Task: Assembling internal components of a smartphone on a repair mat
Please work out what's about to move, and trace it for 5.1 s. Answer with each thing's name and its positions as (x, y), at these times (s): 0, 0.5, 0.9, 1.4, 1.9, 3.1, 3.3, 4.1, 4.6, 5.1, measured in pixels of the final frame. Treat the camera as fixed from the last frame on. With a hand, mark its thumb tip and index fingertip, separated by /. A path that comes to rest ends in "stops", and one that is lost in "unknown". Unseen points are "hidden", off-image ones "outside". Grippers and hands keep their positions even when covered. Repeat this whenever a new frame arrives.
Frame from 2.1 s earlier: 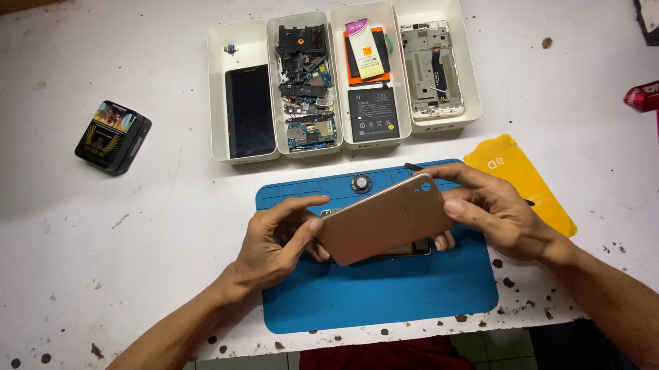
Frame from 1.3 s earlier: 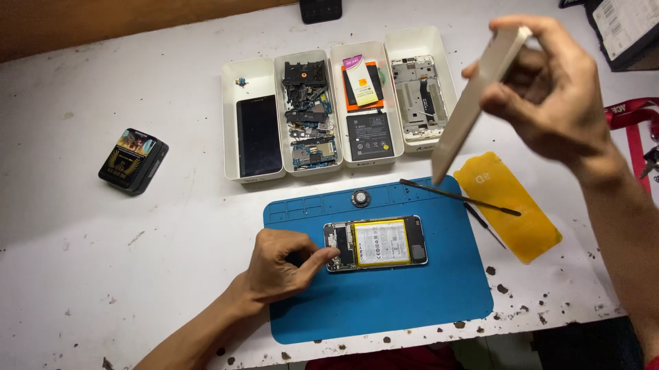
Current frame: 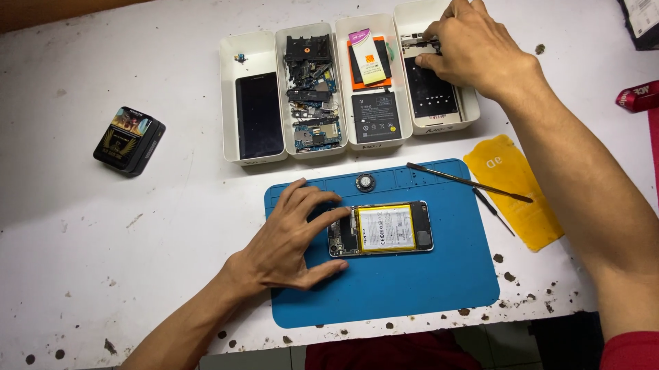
opened smartphone with exposed battery: (380, 229) (380, 229) (380, 228) (367, 244) (359, 242) (350, 241) stops
small black precision screwdriver: (492, 211) (492, 211) (485, 201) (440, 197) (408, 200) (405, 203) (401, 208) (403, 184) (395, 184) (394, 186)
left hand: (347, 269)/(350, 209) (328, 220)/(330, 212) (350, 259)/(361, 209) (337, 272)/(351, 229) (361, 271)/(369, 232) (356, 276)/(358, 230) (365, 226)/(373, 203) (351, 184)/(352, 177) (362, 189)/(362, 175) (362, 189)/(361, 174)
right hand: (419, 61)/(430, 32) (450, 144)/(456, 142) (484, 213)/(487, 206) (438, 201)/(429, 199) (411, 189)/(403, 178) (401, 212)/(395, 199) (393, 219)/(392, 207) (406, 181)/(400, 171) (402, 187)/(397, 182) (404, 192)/(399, 191)

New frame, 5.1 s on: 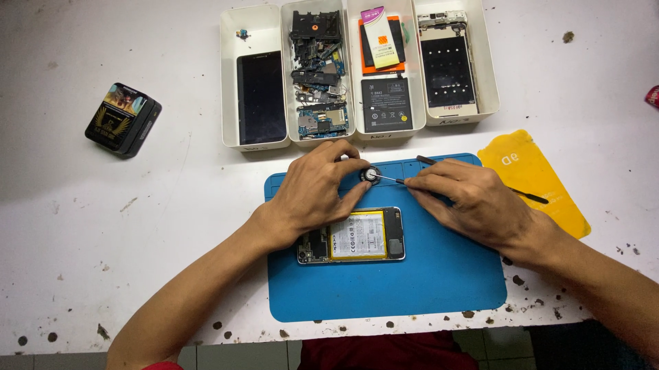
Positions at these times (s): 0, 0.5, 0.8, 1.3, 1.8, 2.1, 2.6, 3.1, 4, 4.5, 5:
right hand: (412, 187)/(407, 186) (406, 185)/(402, 180) (411, 184)/(407, 178) (411, 181)/(405, 176) stops

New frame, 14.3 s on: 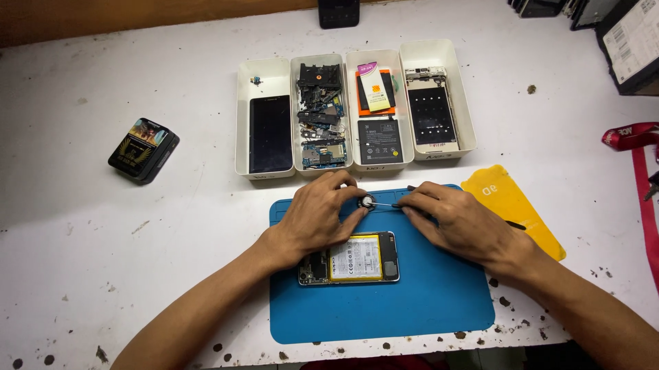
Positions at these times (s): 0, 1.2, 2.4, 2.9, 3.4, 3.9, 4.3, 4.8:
small black precision screwdriver: (401, 207) (399, 204) (401, 204) (400, 205) (398, 204) (399, 206) (424, 208) (420, 214)
right hand: (404, 209)/(399, 204) (398, 206)/(395, 204) (403, 207)/(399, 203) (403, 210)/(395, 199) (401, 207)/(394, 202) (398, 207)/(394, 204) (417, 209)/(412, 204) (414, 221)/(401, 208)

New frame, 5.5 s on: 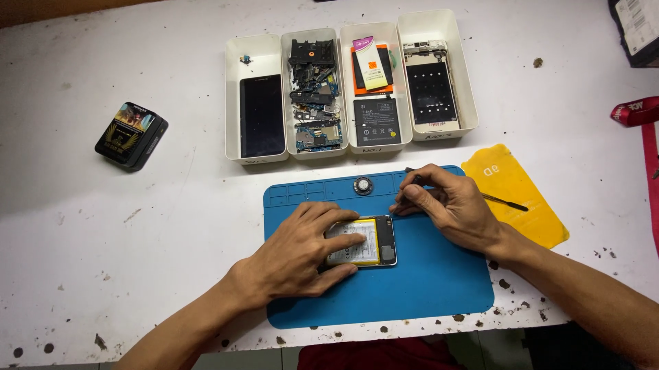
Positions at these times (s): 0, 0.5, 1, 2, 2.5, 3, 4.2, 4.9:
small black precision screwdriver: (404, 199) (404, 206) (404, 210) hidden hidden hidden (393, 211) (391, 210)
left hand: (353, 265)/(363, 239) (356, 251)/(365, 223) (390, 212)/(405, 214) (393, 209)/(398, 213) (394, 209)/(401, 207) (395, 210)/(400, 209) (342, 271)/(350, 231) (343, 269)/(352, 229)
right hand: (406, 188)/(397, 188) (397, 207)/(392, 204) (394, 212)/(396, 213) (395, 213)/(392, 216) (394, 213)/(393, 188) (395, 208)/(397, 190) (396, 210)/(389, 206) (395, 213)/(387, 206)

